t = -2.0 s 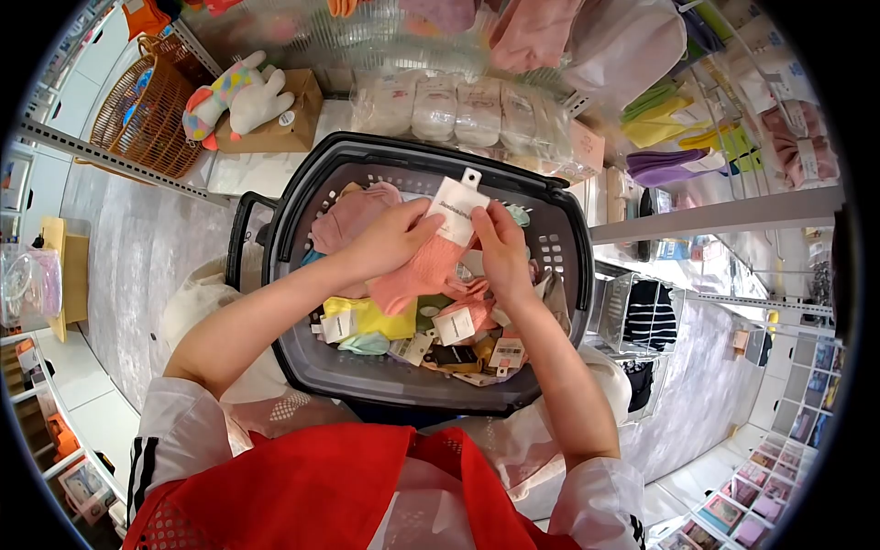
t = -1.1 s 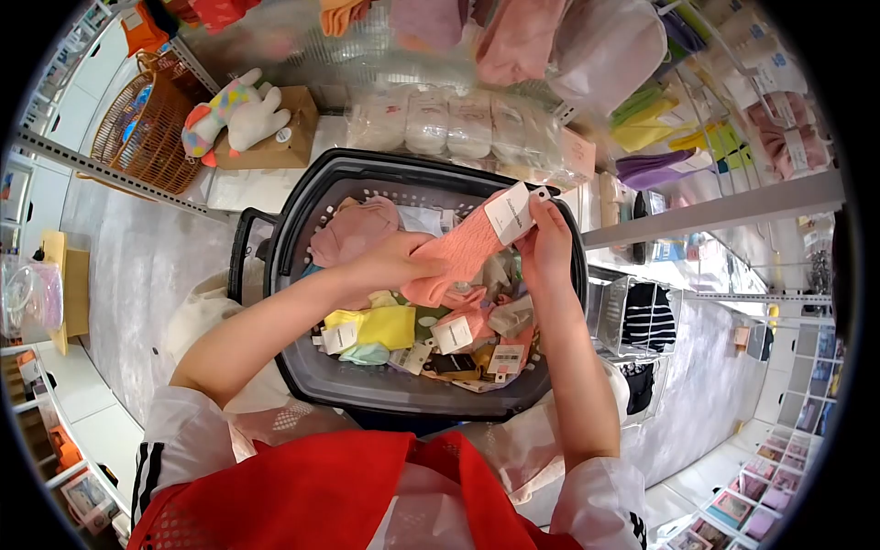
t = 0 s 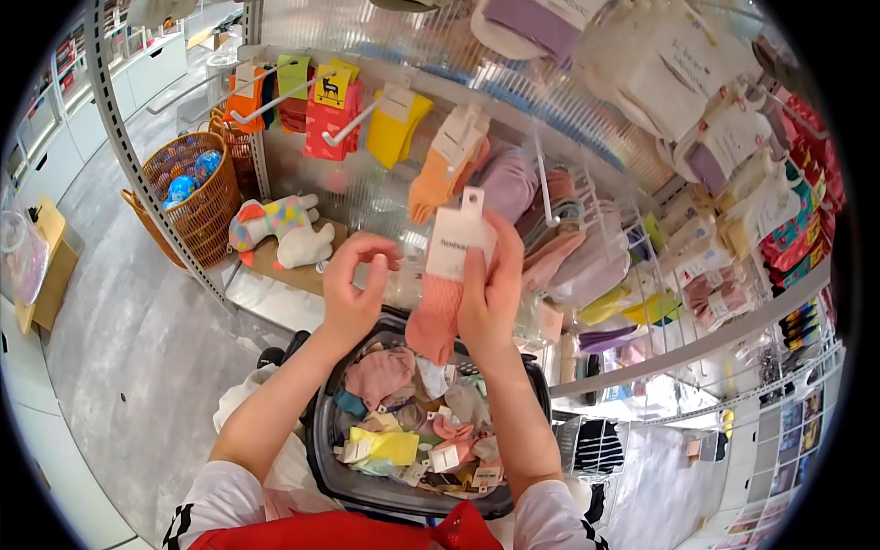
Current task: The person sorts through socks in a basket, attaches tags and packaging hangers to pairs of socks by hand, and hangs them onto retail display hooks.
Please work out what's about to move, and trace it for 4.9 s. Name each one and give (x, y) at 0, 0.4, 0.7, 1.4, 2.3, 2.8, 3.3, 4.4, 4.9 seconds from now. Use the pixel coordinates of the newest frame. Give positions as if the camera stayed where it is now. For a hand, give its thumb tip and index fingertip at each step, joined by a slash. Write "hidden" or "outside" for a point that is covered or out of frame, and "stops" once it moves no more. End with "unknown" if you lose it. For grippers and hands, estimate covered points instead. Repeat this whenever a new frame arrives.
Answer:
coral pink socks with white label: (444, 282) (431, 269) (423, 278) (417, 279) (442, 185) stops
yellow socks with white label: (382, 447) (382, 447) (382, 447) (382, 447) (382, 447) (399, 444) (435, 442) (461, 363) (474, 391)
left hand: (383, 255)/(388, 246) (377, 251)/(383, 246) (384, 265)/(387, 256) (412, 296)/(400, 270) (407, 353)/(414, 339) (391, 459)/(403, 443) (432, 449)/(436, 436) (448, 361)/(447, 349) (440, 412)/(440, 404)
right hand: (475, 248)/(490, 214) (459, 231)/(461, 194) (453, 225)/(456, 185) (438, 224)/(458, 179) (459, 361)/(482, 326) (443, 455)/(447, 445) (442, 455)/(440, 445) (502, 369)/(500, 368) (516, 364)/(516, 360)

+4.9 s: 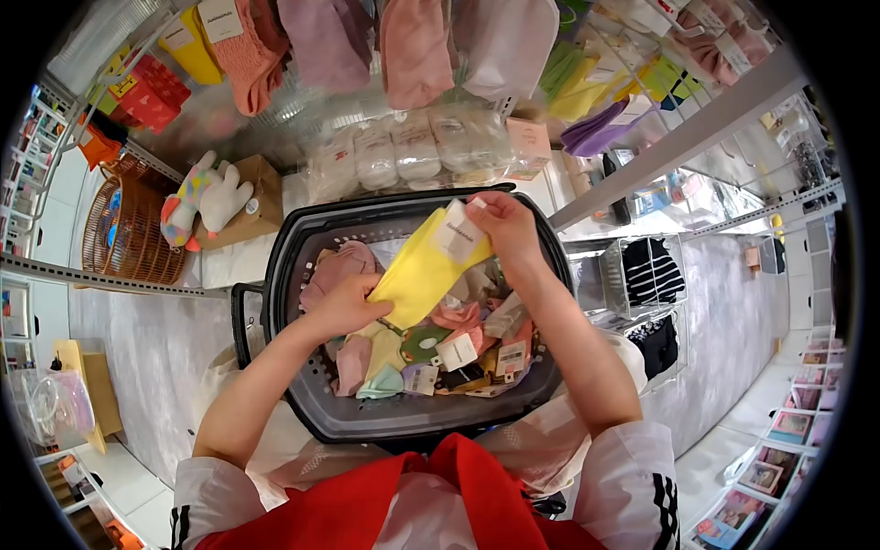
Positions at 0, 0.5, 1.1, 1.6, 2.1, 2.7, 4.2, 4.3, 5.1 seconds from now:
yellow socks with white label: (429, 264) (421, 281) (412, 298) (558, 262) (650, 181) (654, 176) (618, 152) (610, 136) (599, 115)
left hand: (392, 309)/(394, 298) (415, 307)/(411, 273) (400, 282)/(403, 269) (419, 332)/(418, 337) (566, 151)/(567, 147) (672, 136)/(668, 126) (652, 108)/(644, 105) (644, 91)/(637, 88) (538, 163)/(549, 158)
right hand: (468, 206)/(467, 201) (441, 232)/(438, 229) (432, 242)/(418, 243) (604, 207)/(587, 196) (683, 149)/(676, 143) (684, 134)/(676, 137) (664, 124)/(655, 125) (659, 121)/(653, 116) (660, 151)/(661, 141)

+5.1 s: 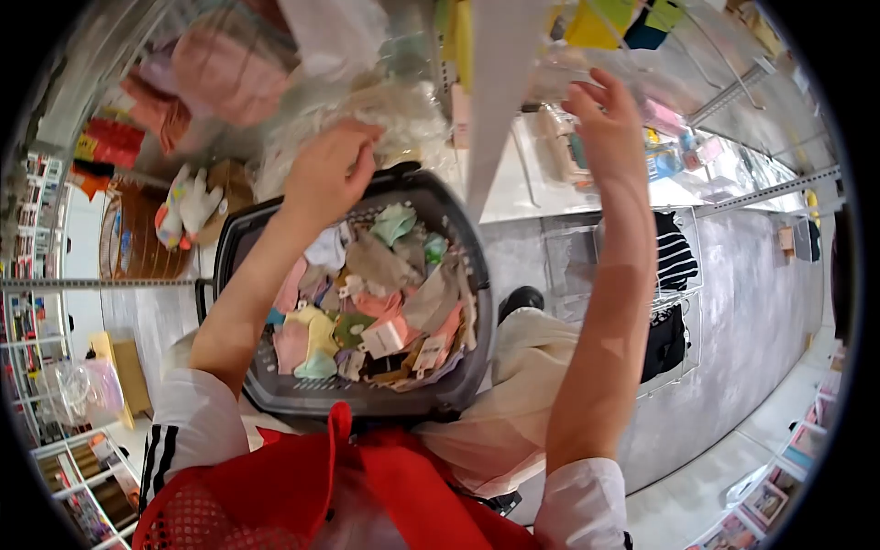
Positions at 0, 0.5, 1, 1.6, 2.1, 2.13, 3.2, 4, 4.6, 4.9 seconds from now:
beige ankle socks with plastic hook: (432, 300) (435, 301) (325, 311) (247, 277) (292, 289) (294, 289) (279, 279) (281, 279) (279, 286) (288, 283)
left hand: (364, 145)/(375, 135) (417, 317)/(420, 295) (282, 300)/(300, 289) (174, 276)/(187, 276) (271, 302)/(274, 282) (272, 301)/(274, 283) (257, 272)/(262, 260) (254, 267)/(256, 256) (255, 271)/(259, 260) (281, 298)/(276, 260)
right hand: (572, 86)/(589, 74) (534, 164)/(567, 139) (359, 256)/(378, 221) (281, 251)/(288, 261) (286, 297)/(291, 289) (288, 295)/(292, 288) (268, 281)/(272, 265) (280, 277)/(284, 267) (264, 276)/(256, 268) (261, 268)/(262, 262)

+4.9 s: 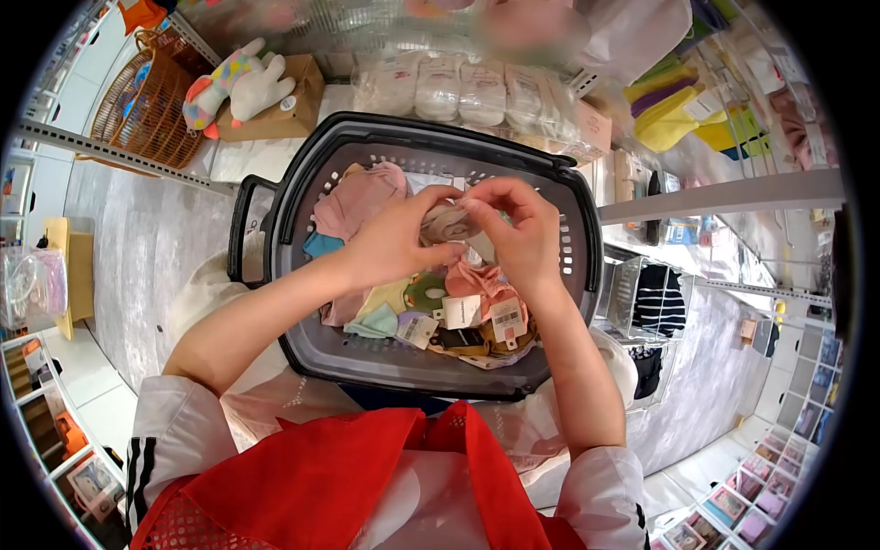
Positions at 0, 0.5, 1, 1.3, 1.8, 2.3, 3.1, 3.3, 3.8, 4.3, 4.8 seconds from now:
beige ankle socks with plastic hook: (448, 227) (435, 200) (405, 208) (428, 196) (433, 199) (424, 273) (464, 231) (458, 221) (498, 229) (484, 217) (468, 219)
left hand: (448, 244)/(454, 196) (415, 167)/(438, 173) (380, 149)/(419, 153) (376, 145)/(407, 146) (375, 138)/(411, 150) (457, 227)/(445, 220) (453, 227)/(452, 188) (462, 263)/(463, 191) (456, 240)/(462, 232) (462, 230)/(463, 168) (450, 205)/(454, 191)
right hand: (470, 203)/(473, 197) (465, 209)/(471, 204) (435, 234)/(445, 247) (472, 196)/(481, 203) (483, 194)/(488, 197) (466, 199)/(465, 201) (485, 198)/(472, 184) (480, 201)/(471, 188) (550, 166)/(563, 159) (503, 182)/(518, 161) (486, 183)/(485, 174)

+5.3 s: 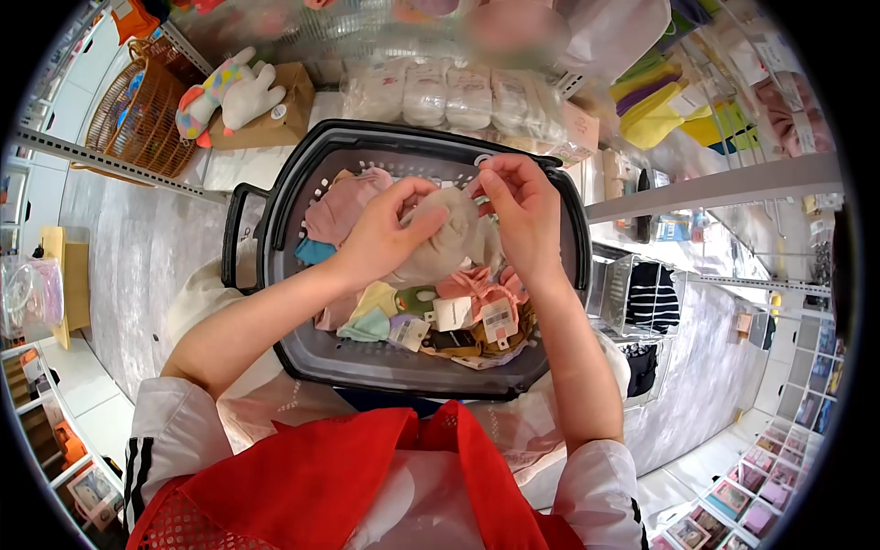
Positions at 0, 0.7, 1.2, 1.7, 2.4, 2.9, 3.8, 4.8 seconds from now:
beige ankle socks with plastic hook: (447, 236) (429, 232) (445, 231) (478, 196) (466, 214) (474, 203) (450, 246) (430, 244)
left hand: (441, 209)/(443, 204) (426, 208)/(427, 207) (422, 200)/(419, 212) (446, 244)/(447, 220) (413, 242)/(424, 223) (404, 235)/(423, 188) (431, 224)/(442, 226) (424, 218)/(427, 207)
right hand: (487, 174)/(483, 169) (449, 205)/(454, 189) (500, 176)/(505, 162) (527, 158)/(521, 150) (525, 176)/(524, 157) (494, 173)/(498, 156) (471, 190)/(452, 199) (443, 223)/(452, 210)

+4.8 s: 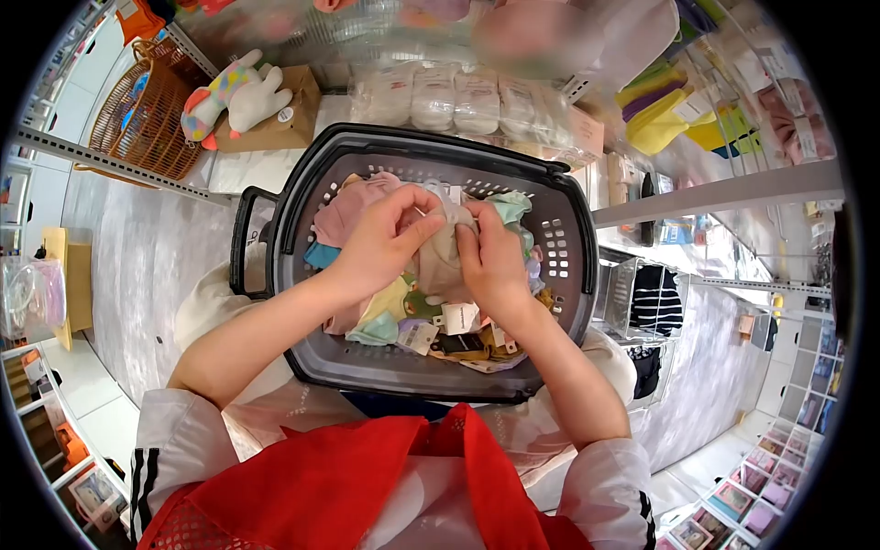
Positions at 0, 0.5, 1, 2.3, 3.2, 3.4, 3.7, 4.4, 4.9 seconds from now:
beige ankle socks with plastic hook: (444, 250) (440, 253) (445, 236) (480, 240) (546, 19) (540, 3) (531, 14) (531, 14) hidden
left hand: (438, 225)/(440, 213) (429, 226)/(433, 210) (437, 221)/(430, 213) (438, 250)/(447, 222) (509, 88)/(518, 83) (505, 60)/(510, 51) (448, 117)/(452, 102) (421, 295)/(420, 281) (410, 272)/(410, 256)
right hand: (456, 229)/(465, 216) (458, 228)/(468, 218) (461, 212)/(466, 210) (563, 183)/(543, 178) outside outside (623, 29)/(635, 23) (505, 254)/(515, 244) (486, 243)/(492, 226)

